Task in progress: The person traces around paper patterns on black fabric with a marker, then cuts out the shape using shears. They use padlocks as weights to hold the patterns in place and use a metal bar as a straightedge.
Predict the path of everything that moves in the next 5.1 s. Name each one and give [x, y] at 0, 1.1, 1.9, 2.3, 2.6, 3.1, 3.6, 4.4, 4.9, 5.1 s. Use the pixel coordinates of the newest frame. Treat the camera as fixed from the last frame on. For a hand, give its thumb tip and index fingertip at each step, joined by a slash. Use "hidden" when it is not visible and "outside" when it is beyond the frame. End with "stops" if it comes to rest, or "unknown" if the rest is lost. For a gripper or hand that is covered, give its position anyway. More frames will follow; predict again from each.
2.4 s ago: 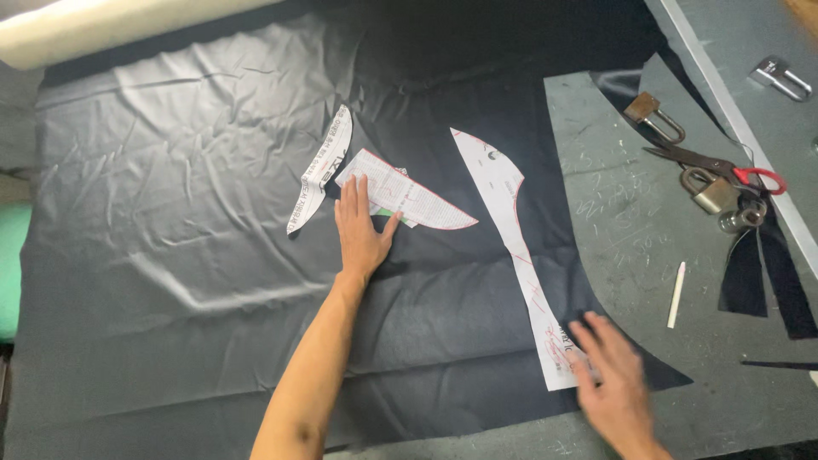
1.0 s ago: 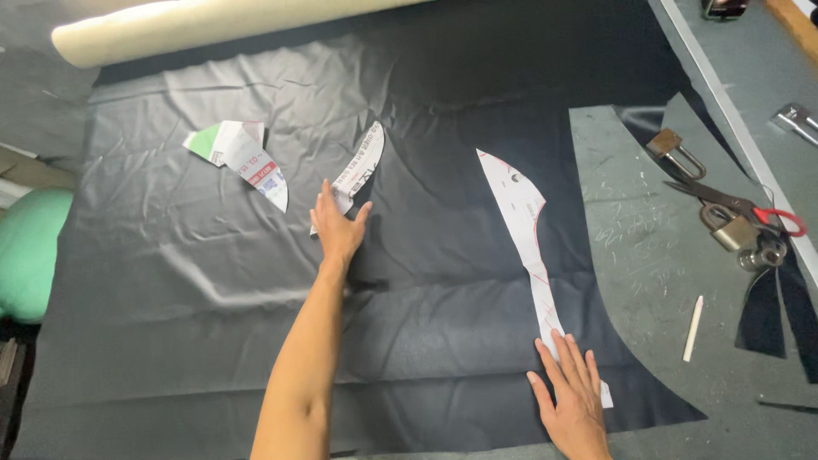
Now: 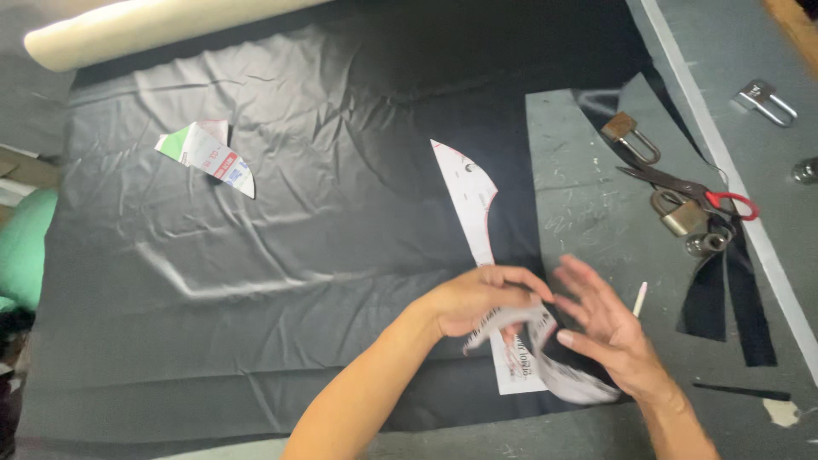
curved paper pattern with black lettering: [537, 339] [551, 323] [529, 275] [527, 280] [523, 280] stops
left hand: [528, 299]/[543, 299] [584, 398]/[576, 362] [500, 324]/[491, 245] [504, 319]/[501, 247] [506, 320]/[502, 247] [508, 323]/[503, 250] [506, 324]/[502, 251] [508, 324]/[502, 252] [512, 316]/[502, 252] [512, 312]/[504, 254]
right hand: [556, 334]/[572, 263] [546, 313]/[532, 283] [517, 255]/[509, 227] [527, 301]/[515, 269] [519, 300]/[514, 267] [517, 300]/[513, 266] [551, 367]/[541, 342] [552, 385]/[548, 355] stops

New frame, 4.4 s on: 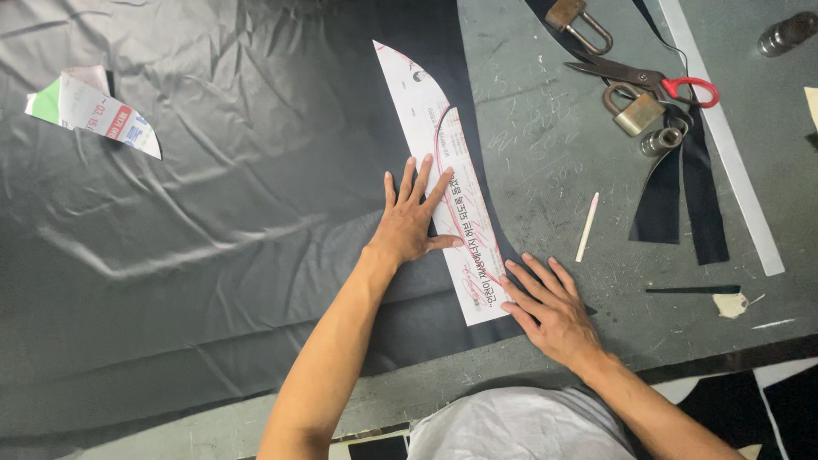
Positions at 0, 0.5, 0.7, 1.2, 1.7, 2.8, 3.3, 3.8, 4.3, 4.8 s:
left hand: [462, 250]/[448, 171] [465, 242]/[448, 171] [463, 239]/[447, 175] [484, 299]/[485, 262] [483, 302]/[489, 265] [483, 302]/[484, 257] [483, 302]/[482, 256] [469, 286]/[467, 239] stops

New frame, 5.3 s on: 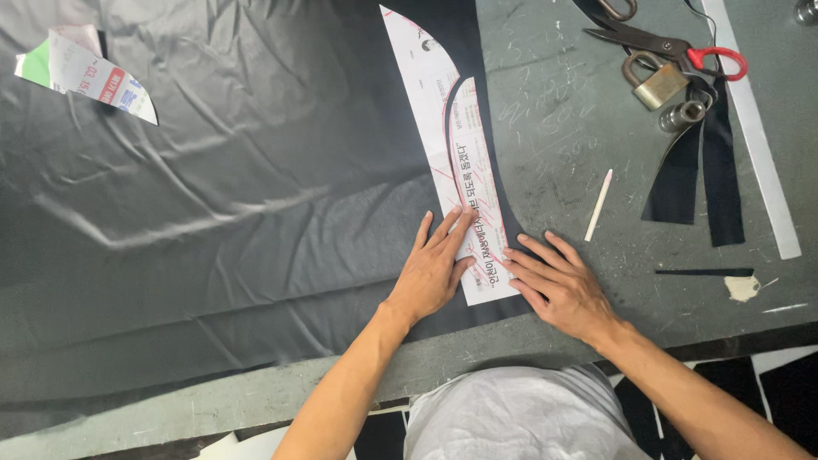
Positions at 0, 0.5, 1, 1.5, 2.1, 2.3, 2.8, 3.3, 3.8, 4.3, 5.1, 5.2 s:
right hand: [515, 289]/[503, 268] [515, 291]/[503, 269] [515, 289]/[505, 269] [514, 289]/[506, 271] [515, 289]/[507, 273] [515, 289]/[507, 273] [515, 289]/[508, 273] [515, 289]/[508, 271] [515, 289]/[508, 272] [515, 289]/[508, 270] [681, 133]/[694, 109] [660, 144]/[675, 120]

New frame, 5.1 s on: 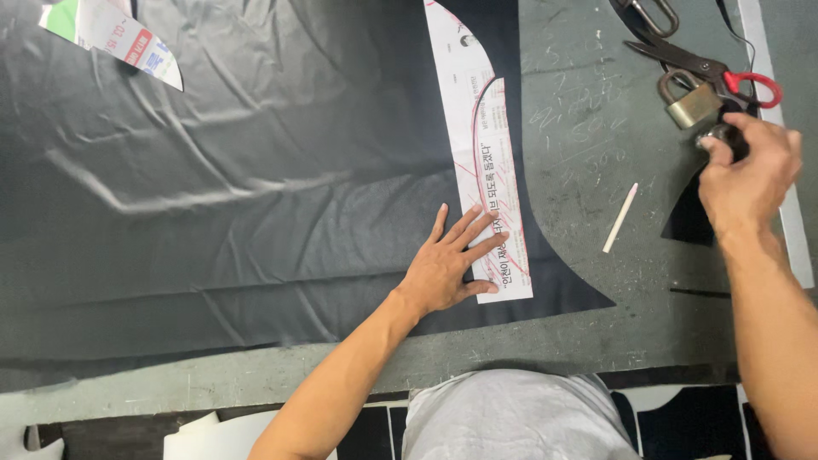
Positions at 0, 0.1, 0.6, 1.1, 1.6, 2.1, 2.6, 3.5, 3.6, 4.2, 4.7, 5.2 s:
metal socket weight: [717, 138] [707, 138] [513, 273] [515, 271] [515, 271] [515, 271] [518, 273] [518, 272] [515, 272] stops
left hand: [495, 296]/[506, 236] [496, 296]/[507, 236] [496, 295]/[505, 236] [498, 296]/[507, 235] [496, 300]/[501, 227] [495, 300]/[502, 226] [495, 302]/[502, 228] [495, 301]/[500, 228] [495, 301]/[500, 228] [496, 302]/[500, 220] [464, 208]/[475, 182] [468, 180]/[466, 134]
right hand: [710, 155]/[727, 132] [692, 164]/[711, 142] [516, 291]/[505, 254] [524, 299]/[516, 254] [525, 300]/[518, 256] [519, 298]/[519, 253] [516, 292]/[515, 255] [518, 289]/[515, 257] [518, 288]/[515, 255] [538, 249]/[530, 213] [499, 204]/[492, 168] [491, 176]/[485, 136]

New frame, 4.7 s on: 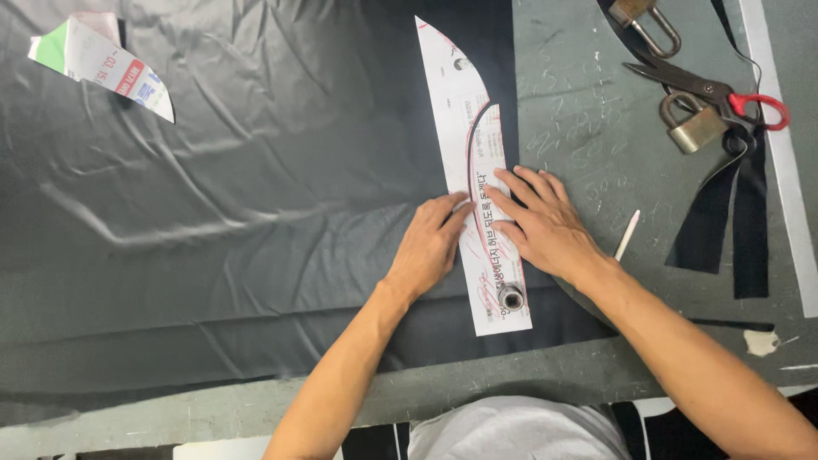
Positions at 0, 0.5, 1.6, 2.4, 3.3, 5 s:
left hand: [460, 231]/[472, 205] [464, 202]/[461, 156] [473, 176]/[471, 151] [472, 178]/[474, 144] [470, 182]/[474, 132] [470, 187]/[480, 116]
right hand: [496, 227]/[489, 190] [488, 198]/[481, 158] [483, 155]/[477, 118] [484, 111]/[488, 95] [479, 107]/[477, 83] [683, 132]/[710, 95]

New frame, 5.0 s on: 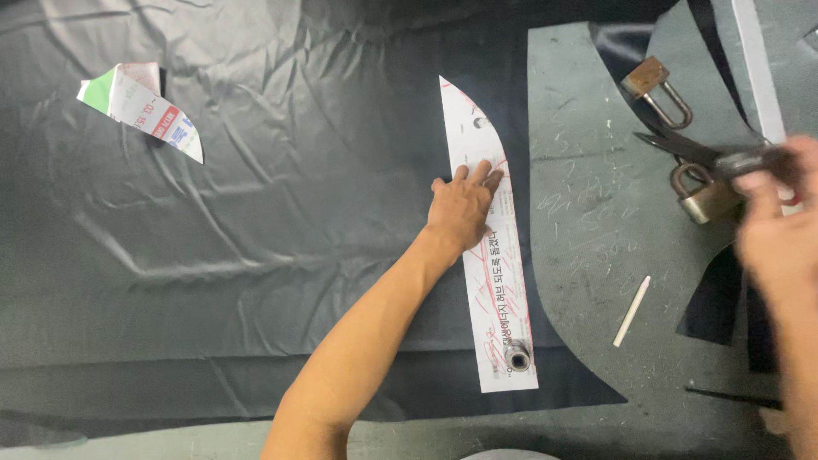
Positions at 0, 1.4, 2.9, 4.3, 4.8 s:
dark metal socket weight: [754, 162] [494, 254] stops
rusty long-shackle padlock: [654, 88] [635, 55] [510, 138] [502, 143] [502, 143]
white marking pencil: [631, 310] [631, 310] [631, 310] [653, 311] outside
long flat metal bar: [764, 89] [764, 89] [764, 89] [764, 89] outside
left hand: [483, 238]/[495, 172] [491, 226]/[490, 170] [496, 221]/[489, 164] [486, 218]/[469, 183] [516, 176]/[502, 135]
right hand: [692, 201]/[716, 169] [610, 89]/[636, 39] [501, 162]/[486, 127] [647, 303]/[684, 273] outside

